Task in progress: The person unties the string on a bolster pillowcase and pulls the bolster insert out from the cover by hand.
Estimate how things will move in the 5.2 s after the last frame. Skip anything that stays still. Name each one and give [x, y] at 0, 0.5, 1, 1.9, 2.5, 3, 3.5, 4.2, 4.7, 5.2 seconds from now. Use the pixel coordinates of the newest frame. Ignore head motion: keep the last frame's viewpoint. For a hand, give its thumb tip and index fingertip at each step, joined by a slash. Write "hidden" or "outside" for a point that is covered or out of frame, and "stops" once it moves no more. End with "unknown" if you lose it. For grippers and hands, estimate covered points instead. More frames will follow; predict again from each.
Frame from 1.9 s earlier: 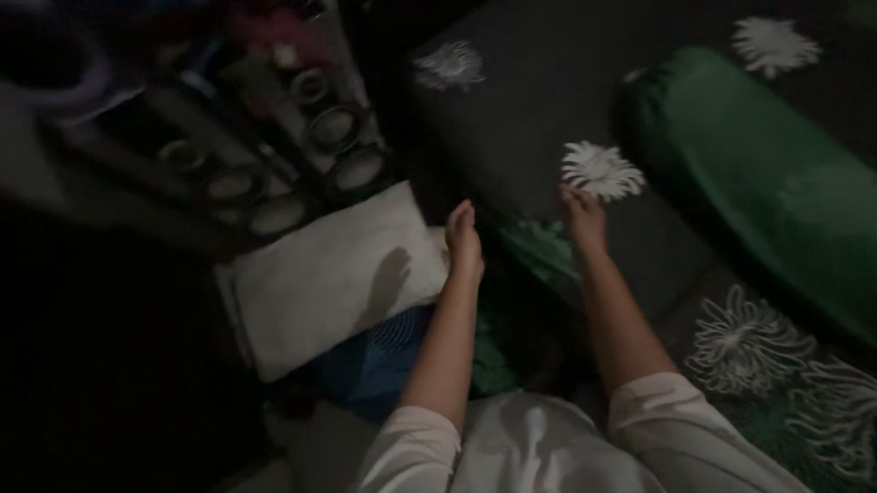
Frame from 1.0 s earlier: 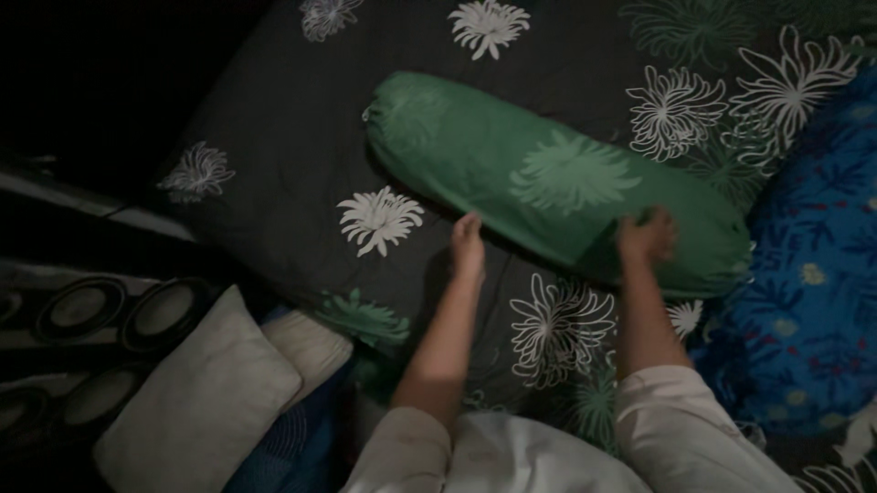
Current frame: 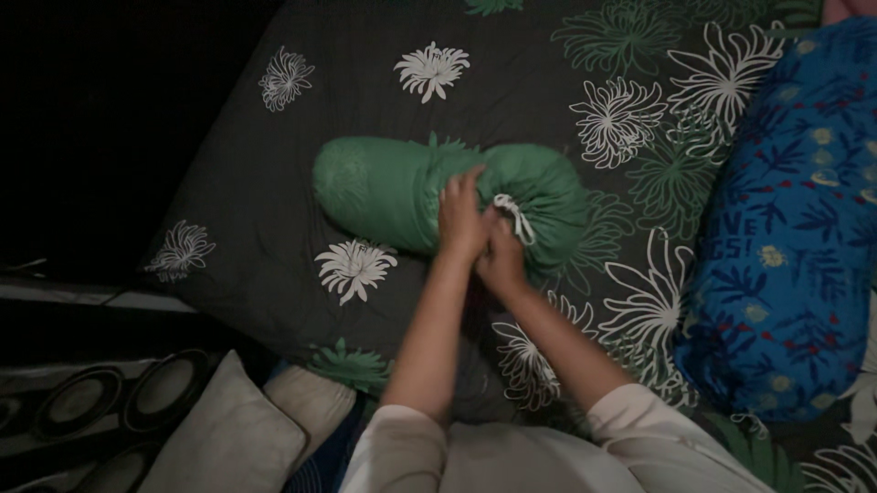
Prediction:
green bolster pillowcase with white drawstrings: [438, 199] [386, 227] [322, 268] [161, 282] [152, 312] [166, 304] [216, 284] [247, 275] [225, 291] [226, 297]
left hand: [494, 204]/[480, 166] [481, 190]/[470, 203] [485, 193]/[473, 206] [503, 263]/[517, 230] [505, 244]/[511, 231] [513, 250]/[517, 237] [514, 256]/[517, 243] [503, 236]/[504, 225] [496, 240]/[504, 229] [498, 243]/[505, 234]
right hand: [473, 243]/[482, 219] [500, 229]/[525, 219] [626, 210]/[620, 211] [539, 250]/[533, 262] [586, 259]/[570, 268] [558, 259]/[557, 241] [552, 240]/[550, 242] [550, 244]/[551, 242] [527, 253]/[535, 229] [520, 255]/[526, 248]

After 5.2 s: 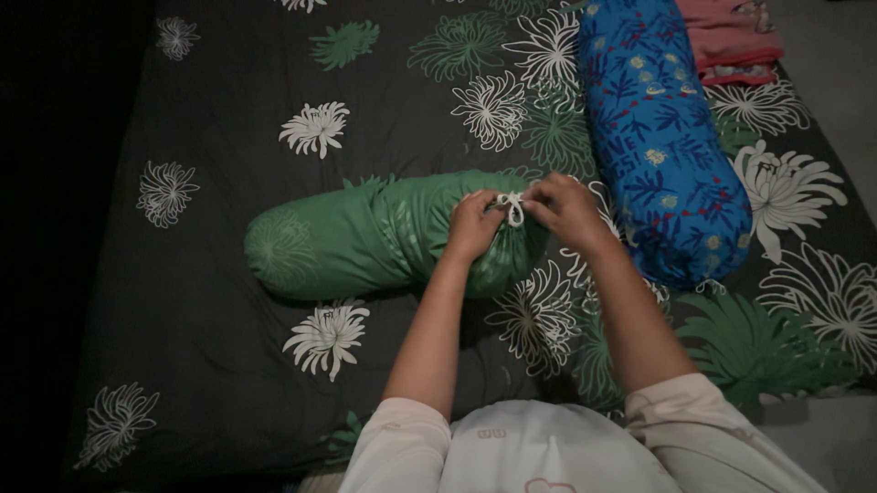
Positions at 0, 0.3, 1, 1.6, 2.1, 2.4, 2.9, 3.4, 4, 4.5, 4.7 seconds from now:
right hand: [527, 208]/[529, 200] [558, 209]/[553, 212] [544, 209]/[545, 198] [537, 194]/[537, 187] [527, 207]/[531, 195] [537, 200]/[541, 182] [554, 193]/[550, 200] [530, 212]/[530, 199] [534, 207]/[537, 193] [529, 208]/[532, 185] [530, 205]/[532, 200]

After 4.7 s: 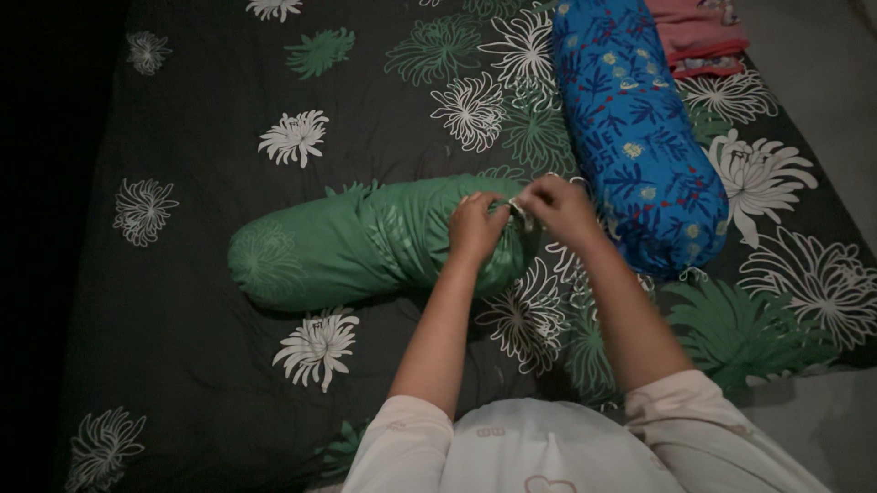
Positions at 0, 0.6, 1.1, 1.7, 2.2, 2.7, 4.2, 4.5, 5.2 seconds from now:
green bolster pillowcase with white drawstrings: [382, 238] [385, 237] [383, 238] [387, 236] [385, 242] [375, 242] [384, 230] [381, 236] [378, 259]
cream bolster insert: hidden hidden hidden hidden hidden [497, 218] [505, 222] [510, 228] [510, 232]
left hand: [506, 208]/[500, 198] [511, 208]/[506, 198] [508, 210]/[501, 201] [508, 215]/[506, 200] [498, 203]/[495, 189] [443, 166]/[445, 151] [449, 190]/[446, 204] [471, 206]/[459, 208] [446, 229]/[432, 221]
right hand: [523, 204]/[525, 199] [589, 191]/[587, 201] [635, 182]/[648, 181] [562, 200]/[563, 202] [534, 231]/[530, 220] [532, 291]/[545, 275] [504, 252]/[539, 213] [496, 252]/[524, 230] [525, 237]/[527, 214]

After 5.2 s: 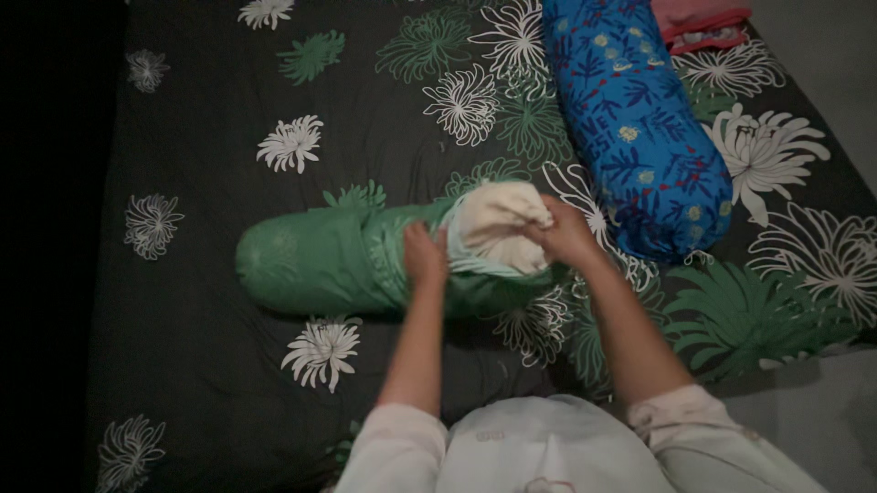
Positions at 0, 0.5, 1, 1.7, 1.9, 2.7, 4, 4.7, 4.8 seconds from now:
green bolster pillowcase with white drawstrings: [377, 260] [375, 242] [361, 241] [346, 267] [340, 264] [383, 242] [426, 194] [437, 190] [435, 190]
cream bolster insert: [504, 225] [505, 193] [512, 196] [519, 260] [517, 241] [583, 223] [598, 227] [621, 218] [626, 209]
left hand: [442, 226]/[429, 219] [525, 287]/[525, 284] [473, 252]/[471, 254] [447, 202]/[444, 202] [413, 210]/[408, 212] [544, 279]/[523, 280] [512, 208]/[496, 215] [538, 238]/[503, 230] [529, 252]/[501, 247]
right hand: [521, 229]/[522, 205] [506, 169]/[516, 154] [527, 178]/[526, 160] [563, 262]/[547, 240] [588, 238]/[578, 215] [554, 266]/[552, 213] [608, 193]/[602, 173] [554, 225]/[537, 203] [554, 210]/[536, 197]

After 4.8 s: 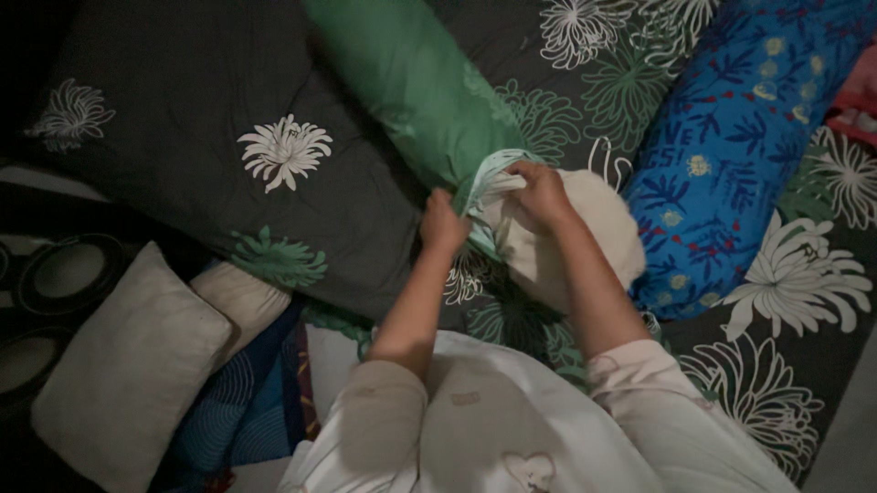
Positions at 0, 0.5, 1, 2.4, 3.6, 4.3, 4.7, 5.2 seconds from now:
green bolster pillowcase with white drawstrings: [422, 96] [445, 97] [453, 104] [377, 125] [455, 54] [436, 63] [440, 75] [432, 74]
cream bolster insert: [569, 240] [551, 269] [584, 253] [523, 262] [574, 30] [549, 7] [557, 24] [560, 39]
left hand: [467, 219]/[447, 197] [473, 212]/[449, 197] [489, 227]/[494, 232] [303, 116]/[334, 135] [416, 132]/[400, 113] [460, 125]/[477, 80] [466, 144]/[472, 119] [465, 139]/[464, 119]
right hand: [512, 196]/[506, 172] [563, 213]/[566, 199] [527, 246]/[547, 202] [448, 229]/[455, 192] [484, 113]/[524, 74] [520, 120]/[516, 119] [607, 140]/[593, 148] [622, 198]/[606, 183]

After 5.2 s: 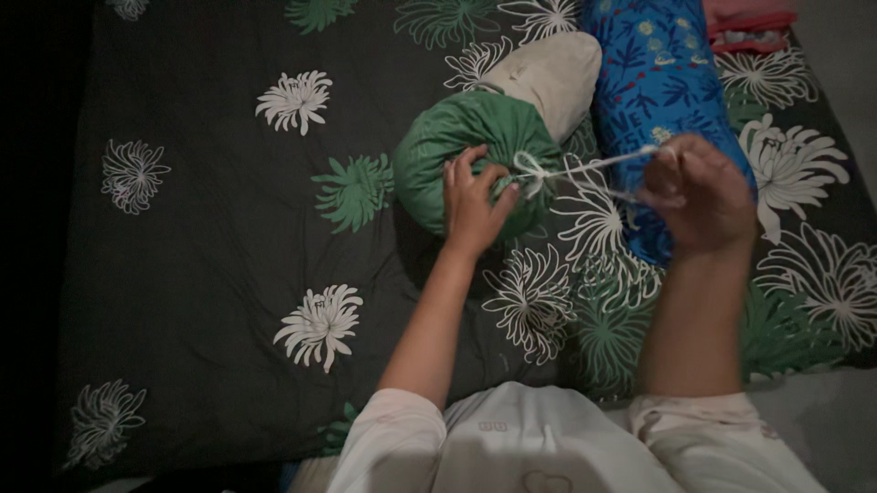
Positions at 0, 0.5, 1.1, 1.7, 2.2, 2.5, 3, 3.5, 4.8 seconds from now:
green bolster pillowcase with white drawstrings: [469, 157] [466, 164] [458, 157] [451, 164] [449, 163] [450, 164] [451, 166] [450, 168] [455, 175]
cream bolster insert: [551, 77] [550, 88] [543, 85] [532, 85] stops
left hand: [513, 189]/[504, 176] [499, 187]/[492, 175] [495, 179]/[493, 168] [522, 181]/[524, 171] [526, 177]/[523, 173] [525, 175]/[526, 171] [522, 180]/[524, 177] [522, 179]/[521, 176] [522, 192]/[520, 188]
right hand: [698, 162]/[676, 158] [710, 156]/[722, 145] [520, 200]/[514, 179] [557, 147]/[561, 148] [535, 175]/[541, 164] [541, 172]/[539, 163] [536, 184]/[542, 178] [542, 182]/[541, 170] [548, 191]/[546, 184]

